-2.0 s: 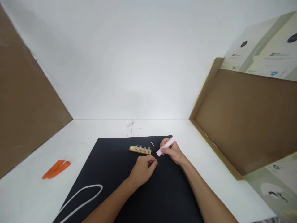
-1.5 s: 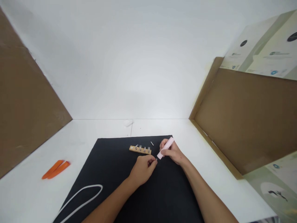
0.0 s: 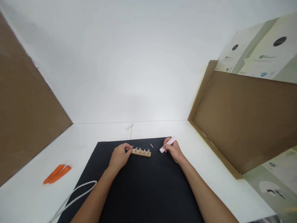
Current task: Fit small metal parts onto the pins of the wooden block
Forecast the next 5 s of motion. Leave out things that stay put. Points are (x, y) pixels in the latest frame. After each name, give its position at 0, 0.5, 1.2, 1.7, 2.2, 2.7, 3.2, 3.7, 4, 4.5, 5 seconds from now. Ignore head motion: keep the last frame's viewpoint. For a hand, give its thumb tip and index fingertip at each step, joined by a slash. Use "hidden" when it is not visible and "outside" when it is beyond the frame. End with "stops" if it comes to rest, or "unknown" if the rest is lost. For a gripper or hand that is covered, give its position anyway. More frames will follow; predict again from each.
small metal stand with clear nail tip: (136, 150) (136, 150) (136, 150) (136, 150) (136, 150) (136, 147) (136, 146) (147, 157) (151, 155) (150, 153) (153, 157)
left hand: (131, 149)/(131, 150) (137, 164)/(138, 158) (133, 164)/(139, 149) (134, 164)/(139, 149) (133, 164)/(138, 148) (132, 163)/(139, 147) (137, 154)/(138, 147) (152, 158)/(148, 156) (154, 156)/(150, 154) (154, 155)/(153, 155) (156, 158)/(155, 160)
right hand: (164, 147)/(165, 144) (163, 147)/(164, 145) (164, 147)/(165, 144) (163, 147)/(164, 145) (163, 148)/(164, 145) (163, 148)/(164, 145) (163, 148)/(164, 145) (164, 141)/(166, 138) (164, 141)/(166, 137) (164, 141)/(167, 135) (160, 147)/(163, 136)

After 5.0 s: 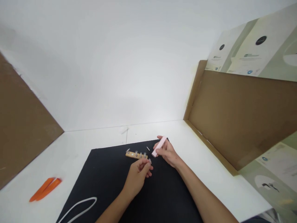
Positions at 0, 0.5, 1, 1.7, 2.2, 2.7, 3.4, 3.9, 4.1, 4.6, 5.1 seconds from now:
right hand: (156, 150)/(158, 138) (157, 147)/(161, 141) (155, 149)/(160, 144) (156, 150)/(159, 145) (156, 148)/(160, 144) (156, 148)/(160, 144) (156, 149)/(160, 144) (155, 149)/(160, 144) (155, 154)/(158, 148) (156, 151)/(159, 146) (156, 150)/(160, 146)

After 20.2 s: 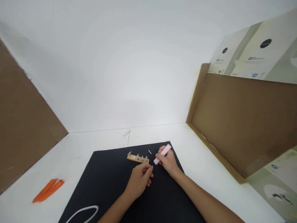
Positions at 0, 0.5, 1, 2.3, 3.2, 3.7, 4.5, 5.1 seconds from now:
pink rectangular buffer stick: (162, 154) (161, 154) (161, 155) (163, 151) (163, 151) (163, 151) (162, 152) (157, 161)
small metal stand with clear nail tip: (152, 167) (152, 167) (152, 167) (132, 153) (133, 156) stops
left hand: (154, 167)/(153, 172) (154, 167)/(154, 173) (153, 167)/(154, 173) (133, 153)/(133, 154) (133, 157)/(135, 158) (133, 157)/(134, 158) (131, 176)/(141, 158) (136, 166)/(139, 155)
right hand: (156, 154)/(159, 153) (154, 154)/(158, 153) (155, 156)/(158, 154) (156, 151)/(160, 150) (157, 152)/(160, 150) (157, 152)/(160, 150) (156, 153)/(159, 151) (152, 164)/(153, 163)

